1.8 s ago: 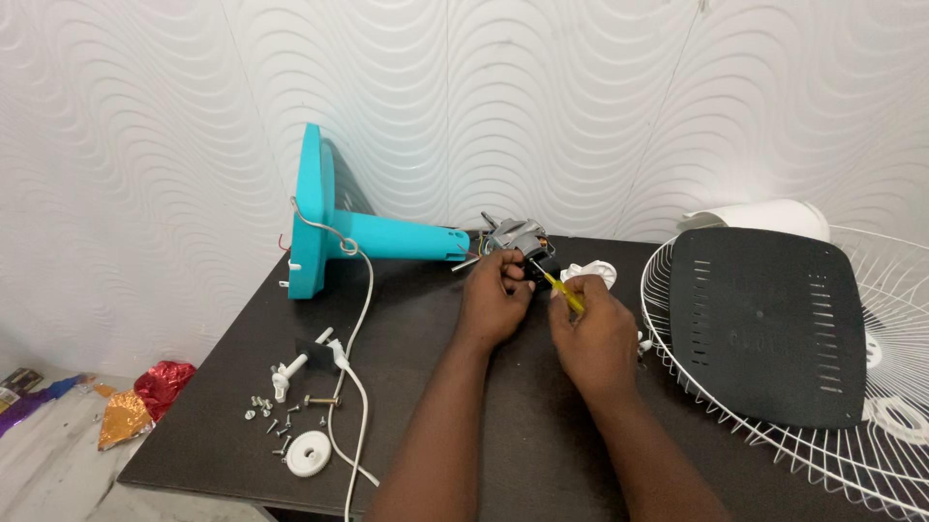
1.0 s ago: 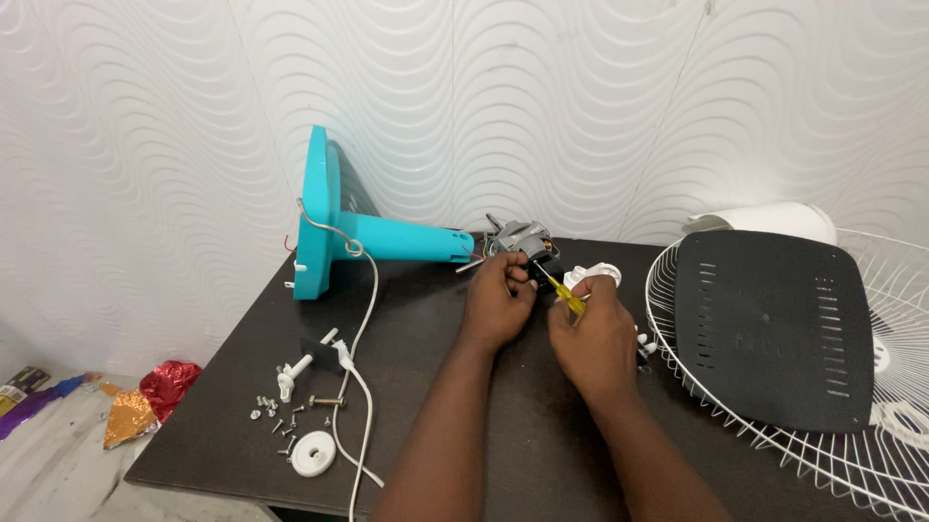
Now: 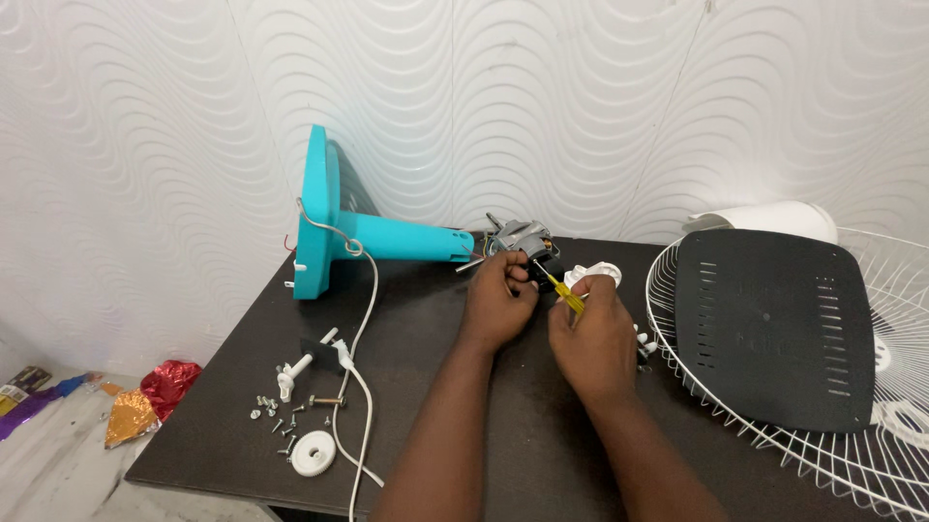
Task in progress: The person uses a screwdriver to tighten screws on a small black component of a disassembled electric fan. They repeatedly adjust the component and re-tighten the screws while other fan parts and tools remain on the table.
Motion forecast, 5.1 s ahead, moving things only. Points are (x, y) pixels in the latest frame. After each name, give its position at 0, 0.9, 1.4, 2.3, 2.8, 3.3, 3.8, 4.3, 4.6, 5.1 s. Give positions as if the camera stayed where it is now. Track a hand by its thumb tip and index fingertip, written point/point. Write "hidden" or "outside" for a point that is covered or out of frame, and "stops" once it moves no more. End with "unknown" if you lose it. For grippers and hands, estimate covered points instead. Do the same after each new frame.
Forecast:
right hand: (560, 301)/(584, 289) (563, 290)/(581, 297) (561, 289)/(578, 300) (562, 291)/(580, 301) (559, 291)/(578, 310) (553, 295)/(571, 299) (552, 292)/(575, 291) (553, 284)/(563, 305) (550, 289)/(564, 305) (555, 287)/(559, 313)

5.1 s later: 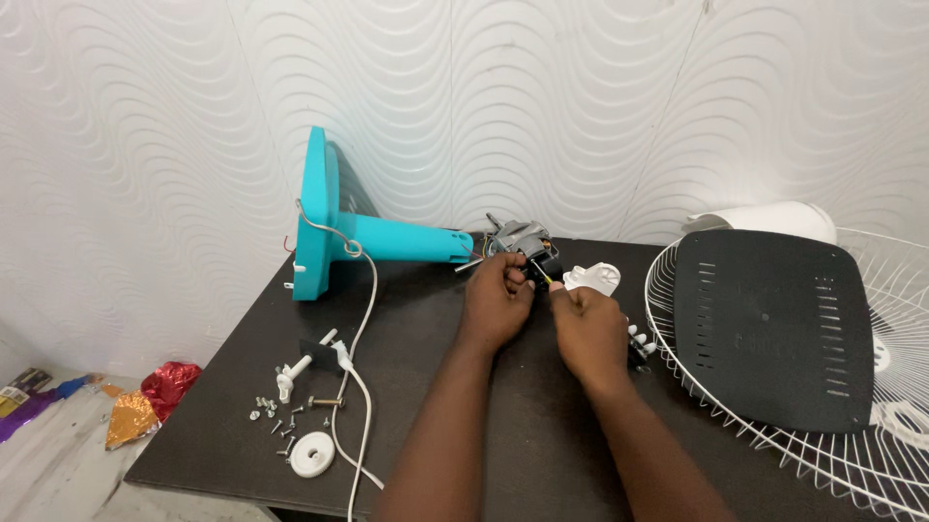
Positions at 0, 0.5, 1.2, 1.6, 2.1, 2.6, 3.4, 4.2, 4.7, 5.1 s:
yellow-handled screwdriver: (552, 283) (578, 262) (578, 272) (597, 273) (590, 274) (587, 275) (584, 273) (558, 266) (575, 290) (578, 292)
left hand: (531, 284)/(522, 260) (518, 275)/(512, 269) (518, 270)/(515, 263) (505, 273)/(510, 251) (501, 274)/(507, 253) (501, 269)/(505, 249) (510, 275)/(512, 254) (523, 276)/(521, 256) (515, 280)/(526, 264) (519, 279)/(525, 264)
right hand: (555, 286)/(560, 313) (574, 272)/(576, 300) (546, 293)/(568, 295) (556, 284)/(568, 275) (547, 296)/(563, 274) (544, 294)/(563, 262) (543, 293)/(570, 265) (567, 283)/(570, 285) (566, 288)/(581, 288) (570, 287)/(582, 305)

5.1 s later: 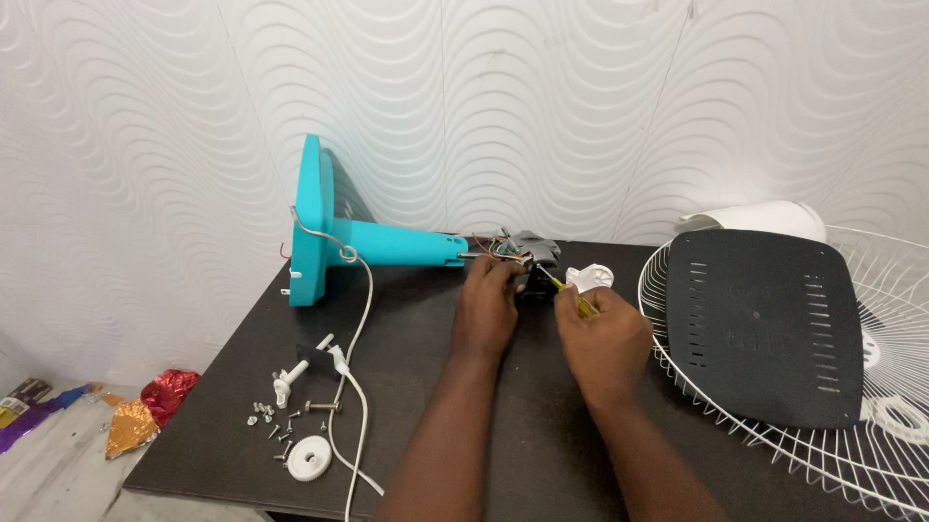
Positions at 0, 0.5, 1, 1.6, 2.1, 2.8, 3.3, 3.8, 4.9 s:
yellow-handled screwdriver: (573, 296) (572, 297) (565, 293) (555, 288) (554, 289) (553, 292) (550, 286) (568, 287) (572, 298)
left hand: (514, 284)/(520, 268) (515, 284)/(521, 269) (511, 283)/(518, 268) (510, 284)/(516, 266) (509, 286)/(514, 268) (505, 285)/(511, 267) (505, 281)/(506, 264) (500, 278)/(502, 258) (520, 278)/(530, 252)
right hand: (565, 290)/(578, 308) (565, 286)/(576, 305) (556, 294)/(572, 291) (552, 299)/(561, 277) (558, 303)/(560, 279) (543, 293)/(557, 272) (549, 295)/(559, 270) (554, 286)/(563, 285) (529, 296)/(568, 269)

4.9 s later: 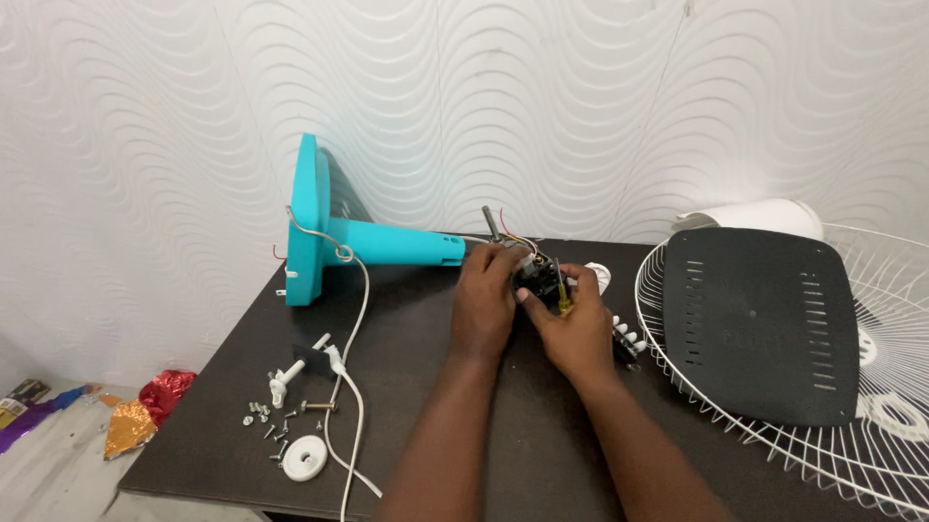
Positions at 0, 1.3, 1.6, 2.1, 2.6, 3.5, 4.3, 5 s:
yellow-handled screwdriver: (563, 296) (570, 285) (562, 284) (558, 287) (561, 285) hidden (511, 328) (371, 448)
fan motor with black component: (533, 271) (525, 258) (523, 261) (522, 260) (523, 255) (513, 251) (518, 247) (493, 254)
left hand: (512, 277)/(522, 250) (502, 266)/(490, 248) (505, 265)/(496, 235) (508, 267)/(506, 260) (526, 282)/(511, 258) (505, 263)/(495, 250) (526, 277)/(506, 245) (473, 259)/(483, 254)
right hand: (521, 294)/(560, 268) (549, 263)/(541, 296) (540, 270)/(528, 302) (536, 272)/(528, 312) (540, 273)/(528, 308) (519, 322)/(530, 294) (529, 305)/(532, 280) (438, 329)/(442, 314)

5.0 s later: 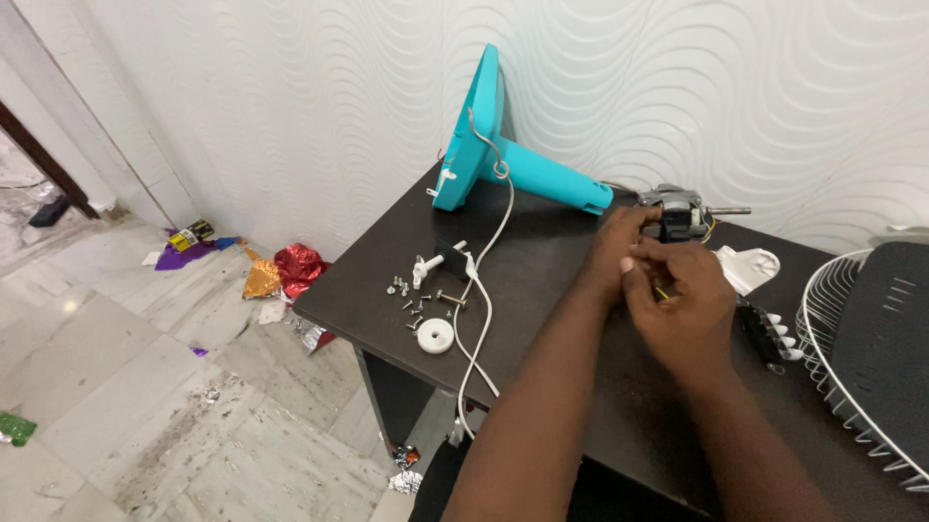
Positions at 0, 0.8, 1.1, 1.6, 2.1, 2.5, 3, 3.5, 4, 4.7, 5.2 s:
fan motor with black component: (675, 215) (685, 222) (686, 223) (692, 225) (696, 231) (703, 232) stops
left hand: (652, 213)/(659, 213) (695, 261)/(672, 220) (696, 262)/(670, 218) (701, 267)/(675, 223) (700, 266)/(692, 239) (706, 278)/(691, 229) stops
right hand: (626, 265)/(635, 251) (445, 311)/(435, 303) (441, 311)/(437, 305) (453, 298)/(455, 295) (583, 241)/(594, 234) (737, 248)/(745, 236) (735, 256)/(743, 243) (731, 247)/(736, 237) (723, 246)/(731, 237) stops

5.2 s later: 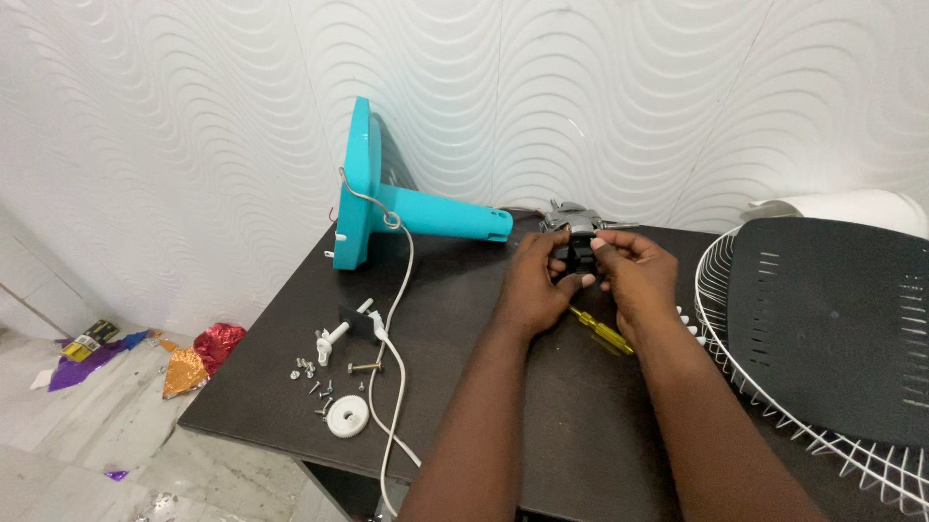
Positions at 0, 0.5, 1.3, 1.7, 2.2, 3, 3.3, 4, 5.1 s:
yellow-handled screwdriver: (601, 329) (601, 329) (580, 316) (594, 332) (654, 279) (633, 278) (632, 278) (621, 271) (623, 266)
right hand: (595, 244)/(598, 237) (594, 242)/(598, 241) (591, 308)/(599, 306) (597, 344)/(593, 323) (646, 285)/(658, 264) (626, 283)/(634, 265) (625, 282)/(633, 265) (609, 275)/(637, 255) (622, 272)/(648, 280)

